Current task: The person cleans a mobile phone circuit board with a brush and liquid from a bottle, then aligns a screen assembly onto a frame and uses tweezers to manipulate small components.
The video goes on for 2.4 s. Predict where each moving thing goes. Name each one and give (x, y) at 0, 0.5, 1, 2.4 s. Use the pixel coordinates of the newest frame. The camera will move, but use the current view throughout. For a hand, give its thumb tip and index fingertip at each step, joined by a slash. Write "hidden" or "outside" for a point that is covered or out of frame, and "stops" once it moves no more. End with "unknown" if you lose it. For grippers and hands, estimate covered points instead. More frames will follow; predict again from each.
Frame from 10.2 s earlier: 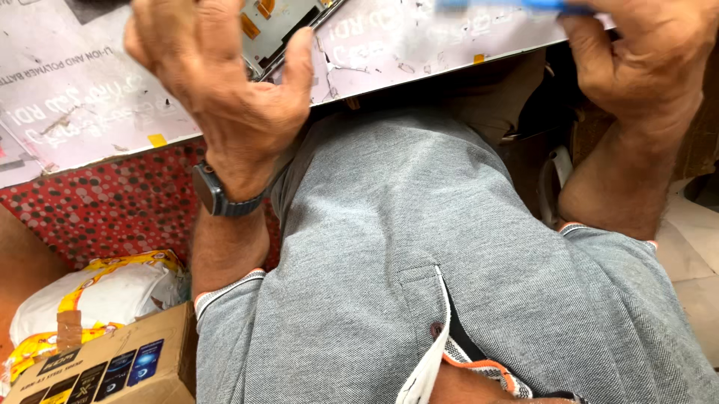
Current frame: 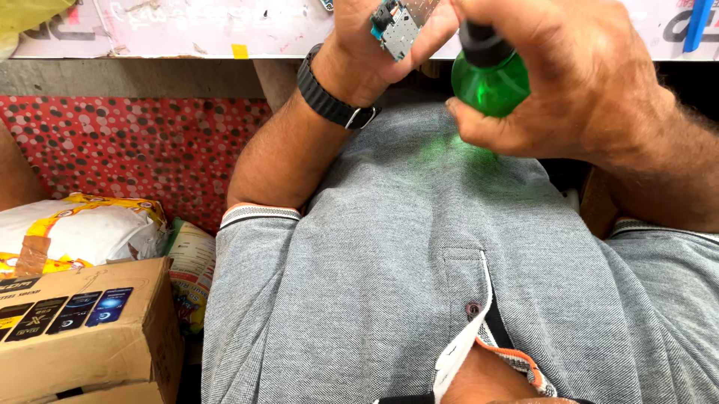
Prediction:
blue toothbrush: (699, 22) (699, 22) hidden outside
phone circuit board: (400, 22) (400, 16) (401, 10) outside
green spray bottle: (490, 70) (535, 52) hidden hidden
right hand: (467, 92)/outside (501, 59)/outside (650, 41)/outside (489, 9)/outside

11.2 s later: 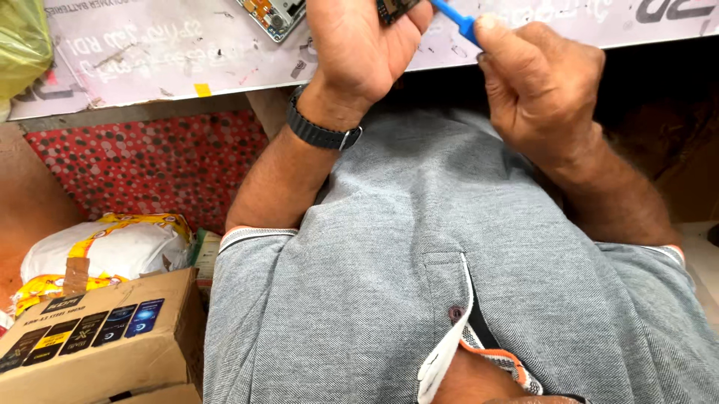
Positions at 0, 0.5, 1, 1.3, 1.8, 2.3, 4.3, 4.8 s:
blue toothbrush: (464, 25) outside (471, 15) (457, 24) (464, 30) (462, 14) (440, 11) outside
right hand: (485, 44)/(485, 21) (502, 29)/outside (485, 54)/(493, 15) (472, 58)/(477, 21) (485, 51)/(495, 16) (484, 45)/(487, 9) (487, 42)/(471, 8) (510, 33)/outside

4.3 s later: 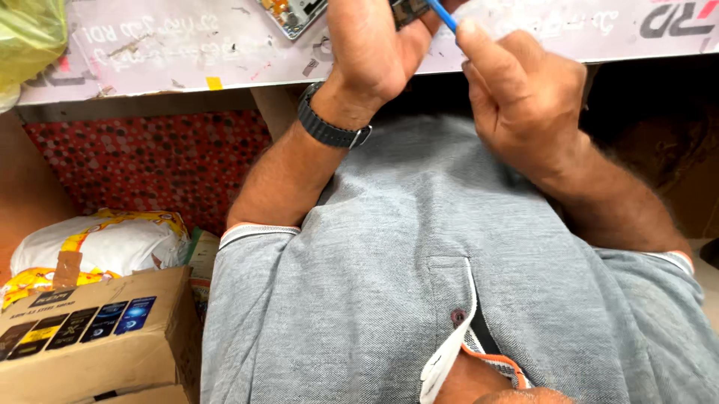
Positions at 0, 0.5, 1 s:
blue toothbrush: (448, 19) (500, 10) (521, 13)
right hand: (491, 51)/(479, 17) (514, 43)/(511, 9) (526, 50)/(527, 16)

